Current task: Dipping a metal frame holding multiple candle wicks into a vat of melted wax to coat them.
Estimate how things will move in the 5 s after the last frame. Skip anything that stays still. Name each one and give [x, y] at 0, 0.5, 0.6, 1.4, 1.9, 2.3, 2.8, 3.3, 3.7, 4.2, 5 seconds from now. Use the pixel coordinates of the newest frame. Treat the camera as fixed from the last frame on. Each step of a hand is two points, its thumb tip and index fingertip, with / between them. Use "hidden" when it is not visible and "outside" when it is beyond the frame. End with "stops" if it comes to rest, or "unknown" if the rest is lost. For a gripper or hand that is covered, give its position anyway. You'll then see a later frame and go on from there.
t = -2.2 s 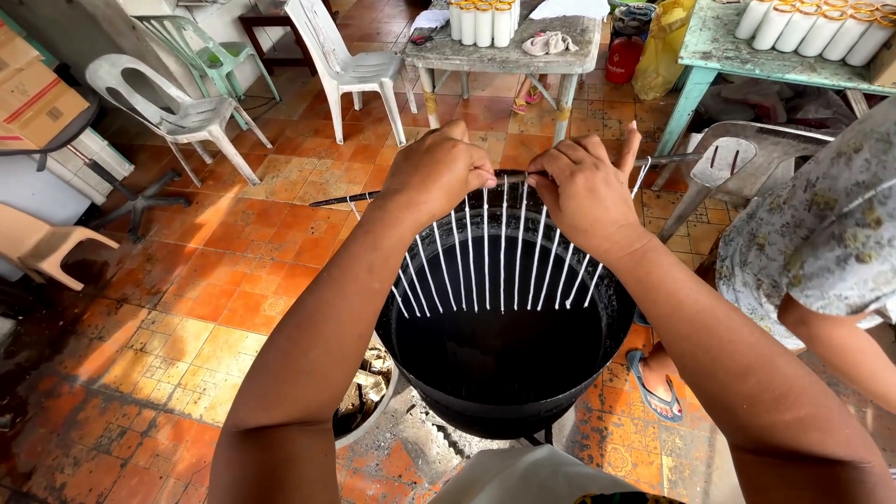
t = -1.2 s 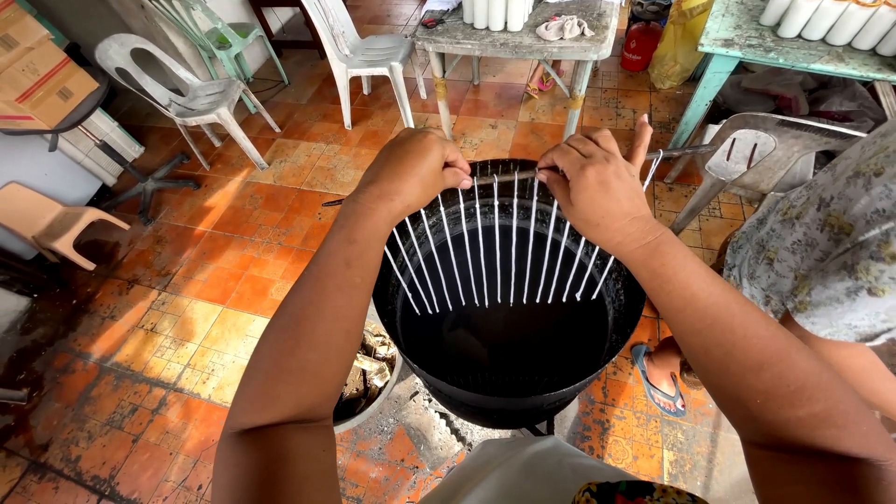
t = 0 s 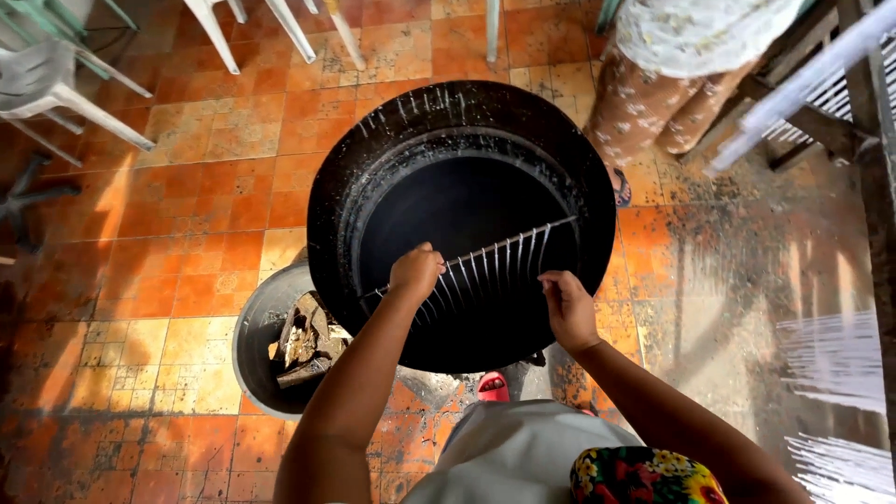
metal rod with hanging white candle wicks: [470, 270] [465, 257] [465, 253] [464, 250] [461, 225] [446, 226] [439, 238] [432, 239] [431, 240] [447, 237] [461, 242]
left hand: [442, 270]/[441, 268] [444, 256]/[443, 260] [442, 258]/[441, 258] [443, 252]/[440, 252] [415, 214]/[411, 218] [384, 181]/[378, 188] [359, 186]/[350, 204] [361, 194]/[353, 203] [347, 195]/[343, 198] [374, 210]/[370, 188] [378, 210]/[369, 221]
right hand: [545, 281]/[538, 277] [524, 300]/[525, 300] [523, 300]/[524, 299] [525, 298]/[527, 296] [568, 221]/[573, 204] [574, 105]/[575, 79] [560, 119]/[562, 96] [545, 130]/[551, 117] [550, 126]/[558, 115] [563, 131]/[571, 120] [619, 278]/[617, 279]

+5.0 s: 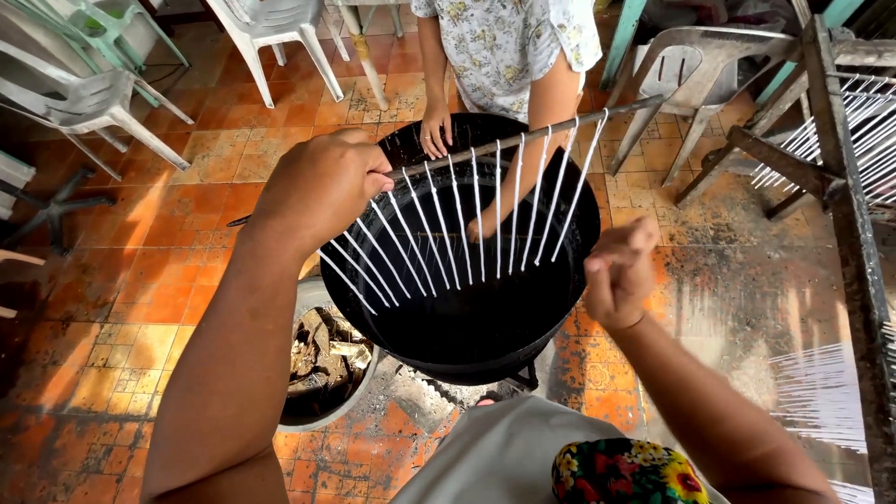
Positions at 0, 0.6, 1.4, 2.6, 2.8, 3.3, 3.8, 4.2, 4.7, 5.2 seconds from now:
metal rod with hanging white candle wicks: [451, 213] [454, 215] [480, 281] [482, 257] [479, 244] [465, 243] [465, 259] [462, 250] [515, 192] outside
left hand: [383, 179]/[375, 188] [394, 191]/[389, 196] [450, 282]/[448, 282] [441, 258]/[438, 255] [436, 239]/[435, 237] [434, 217]/[427, 217] [432, 218]/[419, 226] [432, 208]/[420, 214] [487, 116]/[479, 115] outside
right hand: [589, 258]/[588, 261] [517, 327]/[530, 338] [518, 328]/[533, 343] [517, 318]/[524, 318] [538, 344]/[536, 328] outside outside outside outside outside

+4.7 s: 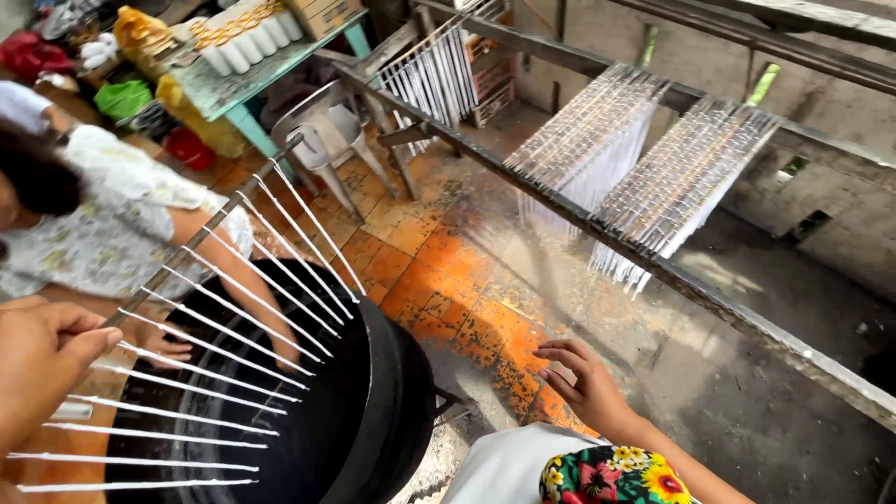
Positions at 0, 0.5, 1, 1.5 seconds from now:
metal rod with hanging white candle wicks: [210, 343] [404, 174] [591, 49] [634, 33]
left hand: [115, 332]/[112, 335] [343, 151]/[326, 154] [561, 10]/[541, 38] outside
right hand: [545, 371]/[533, 355] [664, 326]/[651, 312] [783, 306]/[763, 299] [795, 284]/[777, 279]

